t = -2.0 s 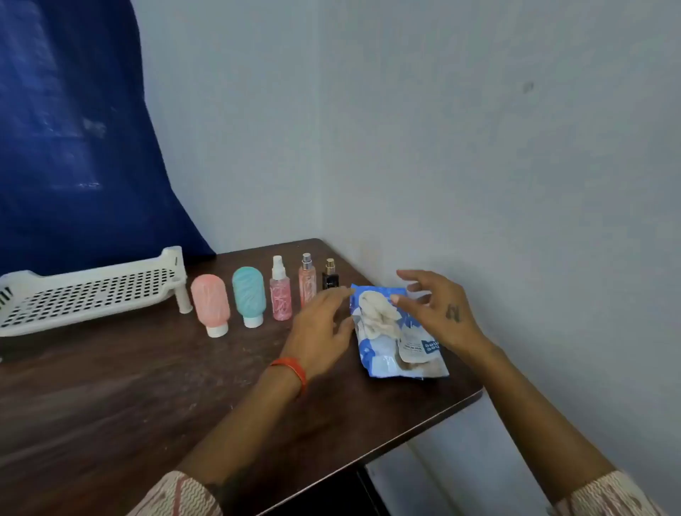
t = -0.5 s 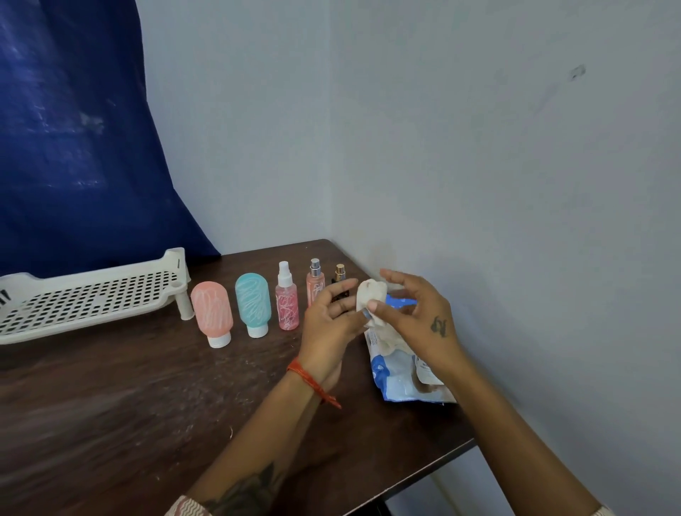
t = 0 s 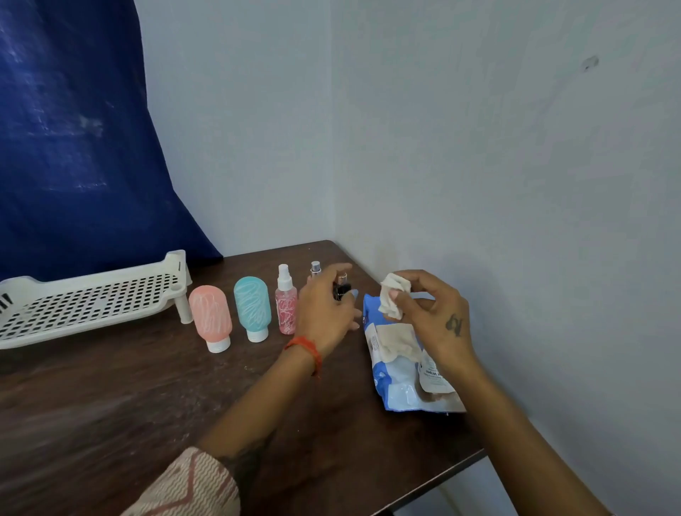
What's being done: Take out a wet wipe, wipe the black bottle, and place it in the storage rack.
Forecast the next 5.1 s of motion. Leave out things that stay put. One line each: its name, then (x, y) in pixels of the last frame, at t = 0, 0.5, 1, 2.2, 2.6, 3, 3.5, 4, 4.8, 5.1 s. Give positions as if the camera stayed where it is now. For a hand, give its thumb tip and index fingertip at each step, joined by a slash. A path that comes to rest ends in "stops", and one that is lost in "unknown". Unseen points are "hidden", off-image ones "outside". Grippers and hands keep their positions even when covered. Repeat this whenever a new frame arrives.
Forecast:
white wet wipe: (393, 295) (396, 297) (376, 308) (243, 345) (245, 341) (241, 345) (240, 352) (250, 353) (247, 361) (245, 356)
black bottle with gold sprayer: (342, 287) (349, 279) (334, 310) (235, 362) stops
left hand: (350, 290)/(351, 264) (343, 283)/(343, 260) (339, 280)/(338, 270) (238, 322)/(239, 305) (240, 322)/(242, 309) (238, 322)/(242, 311) stops
right hand: (393, 291)/(387, 281) (397, 293)/(391, 284) (367, 313)/(369, 291) (247, 342)/(238, 333) (242, 341)/(241, 326) (242, 343)/(241, 331) (243, 351)/(238, 340) (253, 353)/(244, 345) (251, 358)/(243, 353) (246, 356)/(240, 349)

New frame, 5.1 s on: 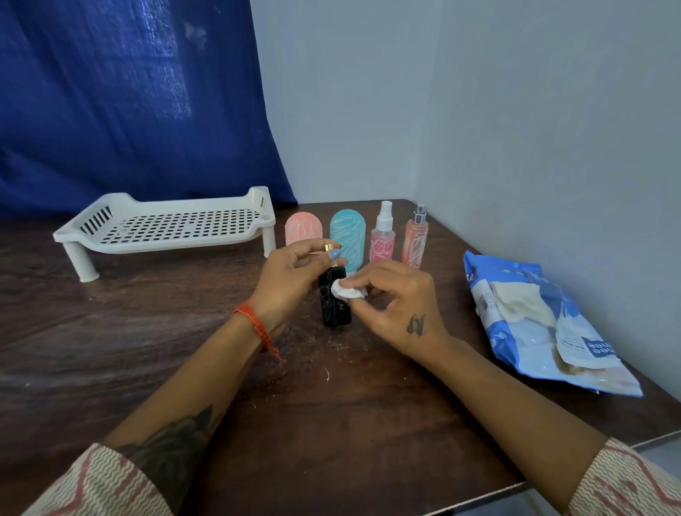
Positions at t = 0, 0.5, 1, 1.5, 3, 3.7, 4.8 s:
white wet wipe: (347, 290) (346, 304) (350, 313) (339, 329) (357, 273) (352, 271) (339, 280)
right hand: (347, 291)/(342, 281) (348, 303)/(342, 294) (350, 309)/(345, 305) (346, 330)/(336, 329) (359, 270)/(350, 259) (357, 271)/(348, 257) (344, 282)/(340, 266)

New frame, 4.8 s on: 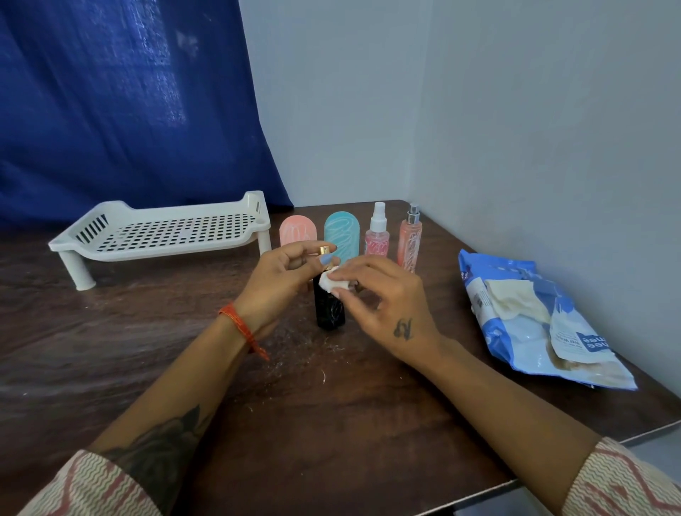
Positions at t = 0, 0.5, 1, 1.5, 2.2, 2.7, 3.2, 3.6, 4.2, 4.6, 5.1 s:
white wet wipe: (334, 282) (340, 288) (343, 285) (339, 285) (338, 298) (336, 297) (344, 318) (343, 317) (342, 273) (352, 277) (349, 278)
right hand: (338, 284)/(335, 267) (342, 288)/(337, 277) (346, 285)/(341, 275) (341, 286)/(337, 275) (342, 298)/(338, 291) (338, 299)/(335, 290) (350, 321)/(339, 323) (349, 318)/(337, 321) (347, 272)/(342, 259) (354, 266)/(347, 259) (348, 274)/(343, 262)

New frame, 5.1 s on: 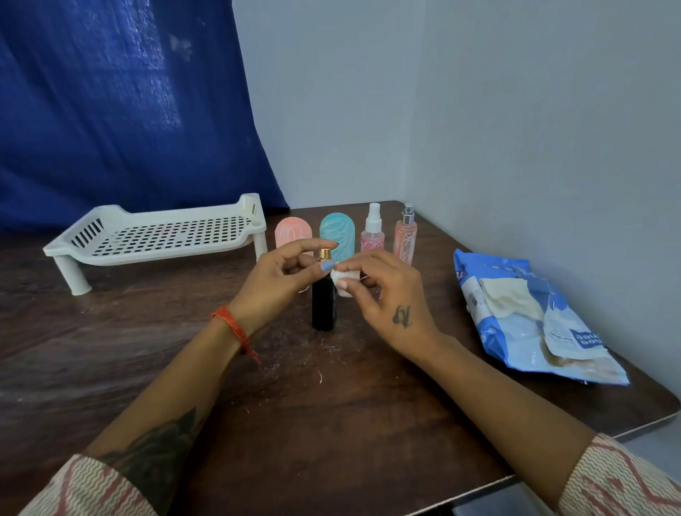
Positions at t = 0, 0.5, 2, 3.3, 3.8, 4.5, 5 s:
white wet wipe: (344, 279) (338, 279) (340, 280) (332, 295) (329, 302) (338, 281) (347, 304)
right hand: (343, 275)/(338, 263) (339, 282)/(335, 267) (341, 281)/(336, 272) (335, 300)/(329, 292) (331, 304)/(325, 297) (344, 284)/(336, 275) (346, 303)/(342, 300)

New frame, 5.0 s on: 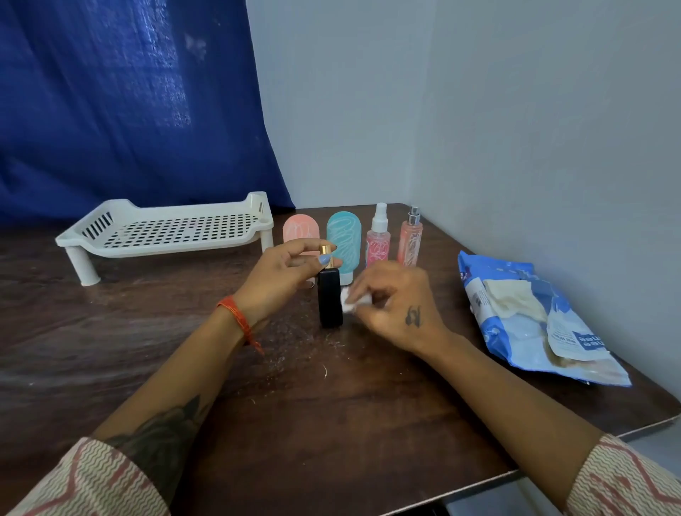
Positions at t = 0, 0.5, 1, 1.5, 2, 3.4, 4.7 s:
white wet wipe: (352, 301) (353, 268) (348, 272) (346, 275) (352, 277) (348, 278) (351, 296)
right hand: (352, 300)/(347, 296) (355, 267)/(348, 257) (348, 275)/(346, 263) (348, 277)/(344, 266) (352, 277)/(348, 267) (350, 283)/(345, 270) (354, 298)/(346, 293)

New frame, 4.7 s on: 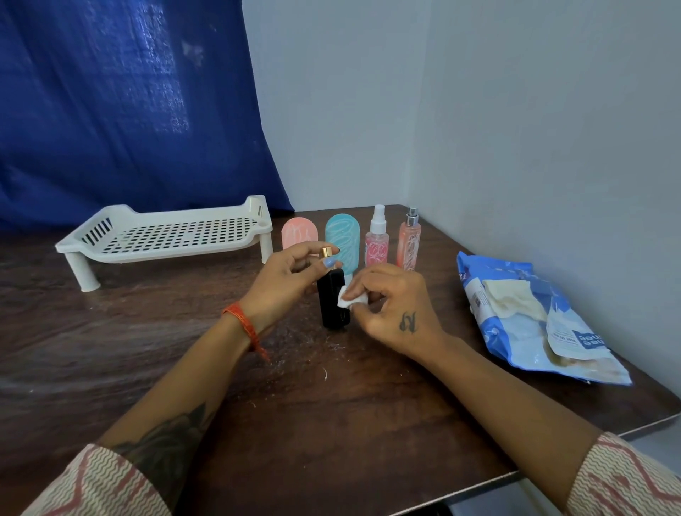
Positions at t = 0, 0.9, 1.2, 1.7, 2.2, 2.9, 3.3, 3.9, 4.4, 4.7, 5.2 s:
white wet wipe: (350, 298) (344, 318) (349, 298) (348, 294) (336, 314) (347, 304) (360, 270) (358, 266) (339, 317) (340, 294) (333, 319)
right hand: (354, 300)/(345, 295) (352, 320)/(340, 322) (354, 302)/(344, 298) (356, 295)/(345, 294) (349, 308)/(329, 308) (359, 302)/(346, 305) (361, 274)/(356, 258) (356, 268)/(355, 254) (343, 316)/(335, 313) (347, 297)/(338, 291) (353, 313)/(333, 316)

